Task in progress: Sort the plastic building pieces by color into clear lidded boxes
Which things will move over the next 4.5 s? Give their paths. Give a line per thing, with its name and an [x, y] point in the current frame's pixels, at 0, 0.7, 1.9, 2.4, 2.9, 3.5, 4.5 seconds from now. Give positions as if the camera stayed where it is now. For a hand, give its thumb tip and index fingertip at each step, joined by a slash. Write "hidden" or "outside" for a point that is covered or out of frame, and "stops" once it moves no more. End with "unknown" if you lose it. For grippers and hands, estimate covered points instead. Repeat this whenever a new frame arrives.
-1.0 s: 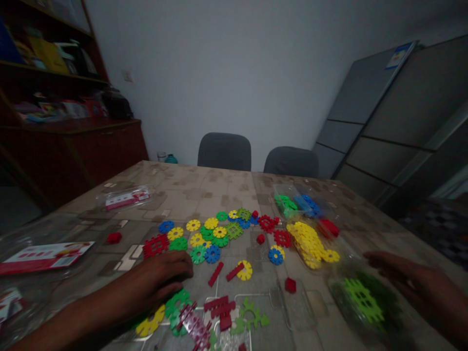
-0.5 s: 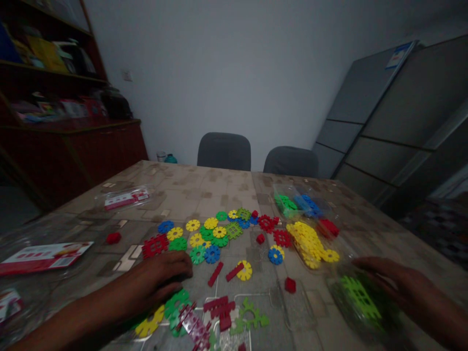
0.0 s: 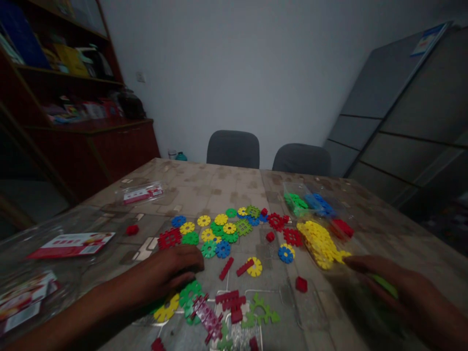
left hand: [195, 274]/[203, 276] [197, 309]/[209, 301] [202, 282]/[207, 273] [201, 288]/[217, 284] [202, 287]/[217, 283] [198, 289]/[218, 276] [197, 289]/[218, 279]

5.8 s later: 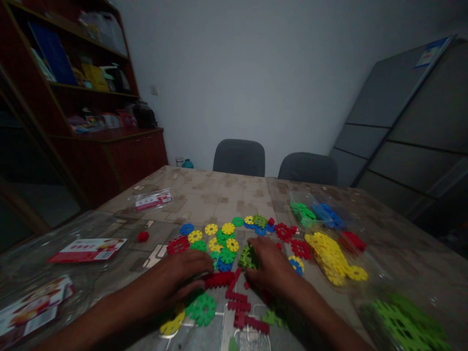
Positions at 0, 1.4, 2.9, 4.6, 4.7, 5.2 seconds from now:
left hand: [203, 282]/[216, 277] [260, 227]/[264, 219] [320, 275]/[321, 256] [180, 277]/[188, 265] [179, 273]/[187, 264] [183, 281]/[195, 268]
right hand: [251, 273]/[247, 250] [422, 308]/[414, 302] [409, 298]/[387, 296] unknown

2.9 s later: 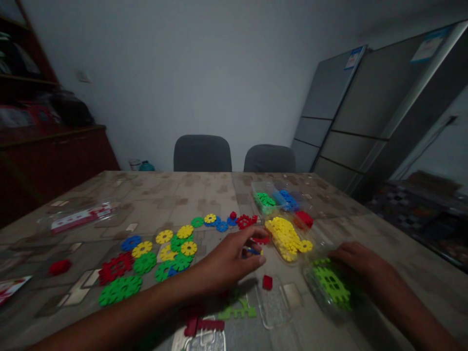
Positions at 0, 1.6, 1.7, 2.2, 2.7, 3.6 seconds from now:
light green arch-shaped piece: [239, 310] [239, 310] [239, 310] [225, 313] [236, 307] [233, 320]
left hand: [267, 260]/[270, 241] [111, 306]/[126, 287] [111, 301]/[125, 286] [116, 308]/[135, 288] [126, 314]/[149, 293] [127, 309]/[149, 290]

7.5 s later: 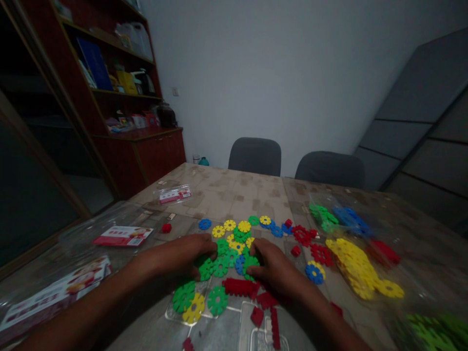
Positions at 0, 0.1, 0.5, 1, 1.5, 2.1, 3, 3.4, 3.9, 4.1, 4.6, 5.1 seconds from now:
green snowflake disc: [251, 265] [255, 264] [247, 266] [249, 267] [232, 264] [242, 256] hidden hidden hidden hidden hidden hidden
green snowflake disc: [207, 268] [210, 266] [213, 268] [216, 260] [230, 260] [239, 256] hidden hidden hidden hidden hidden hidden
bunch of green snowflake discs: hidden hidden hidden hidden hidden hidden [231, 259] [231, 259] [231, 259] [231, 259] [259, 243] [255, 243]
green snowflake disc: hidden hidden hidden hidden hidden hidden [222, 247] [220, 245] [217, 243] [215, 254] stops
left hand: [193, 276]/[212, 265] [198, 273]/[214, 264] [202, 279]/[217, 269] [210, 271]/[213, 261] [236, 270]/[225, 258] [230, 264]/[231, 251] [185, 269]/[198, 254] [214, 260]/[226, 247] [213, 251]/[212, 249] [211, 264]/[209, 258] [211, 257]/[217, 250] [213, 261]/[215, 249]
right hand: [253, 272]/[251, 260] [258, 270]/[258, 261] [252, 268]/[247, 263] [253, 271]/[253, 269] [237, 264]/[243, 258] [250, 253]/[249, 251] [296, 220]/[288, 219] [247, 263]/[237, 253] [237, 266]/[234, 253] [239, 269]/[234, 254] [266, 250]/[262, 249] [257, 244]/[253, 247]

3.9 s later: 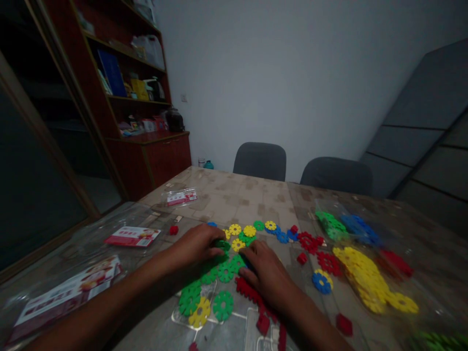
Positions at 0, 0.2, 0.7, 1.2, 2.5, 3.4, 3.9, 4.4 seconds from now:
bunch of green snowflake discs: [238, 263] [238, 263] [264, 249] [260, 249] [259, 244] [248, 245] [335, 217] [330, 224]
green snowflake disc: [222, 247] [220, 258] [222, 255] [222, 259] [229, 257] [241, 256] [332, 219] hidden
left hand: [218, 255]/[218, 253] [217, 268]/[214, 262] [217, 261]/[222, 255] [218, 265]/[221, 253] [228, 261]/[223, 252] [241, 251]/[234, 246] [236, 246]/[236, 245] [229, 249]/[230, 249]
right hand: [243, 271]/[239, 258] [244, 274]/[239, 259] [271, 256]/[267, 255] [262, 250]/[258, 252] [255, 247]/[258, 245] [244, 252]/[248, 248] [331, 212]/[331, 212] [337, 214]/[338, 211]

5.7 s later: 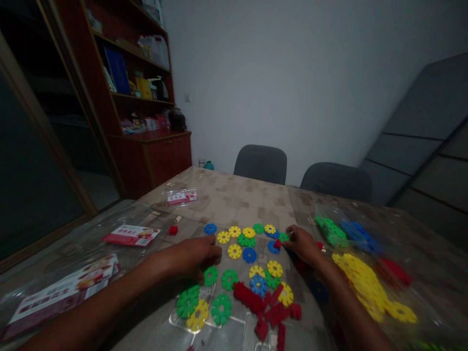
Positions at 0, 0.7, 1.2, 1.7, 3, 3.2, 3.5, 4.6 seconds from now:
small green snowflake disc: [284, 238] [279, 271] [274, 267] [270, 264] [249, 277] [272, 248] [329, 222] hidden
bunch of green snowflake discs: [230, 280] [219, 280] [227, 281] [224, 284] [244, 274] [271, 248] [329, 222] [331, 230]
left hand: [193, 283]/[213, 269] [209, 283]/[218, 274] [215, 300]/[229, 277] [211, 299]/[224, 277] [237, 279]/[233, 270] [241, 265]/[243, 255] [238, 261]/[239, 257] [203, 331]/[224, 292]
right hand: [282, 239]/[284, 234] [284, 272]/[279, 267] [278, 274]/[269, 263] [270, 273]/[269, 256] [245, 275]/[242, 278] [275, 249]/[273, 256] [328, 217]/[328, 219] [278, 301]/[272, 284]

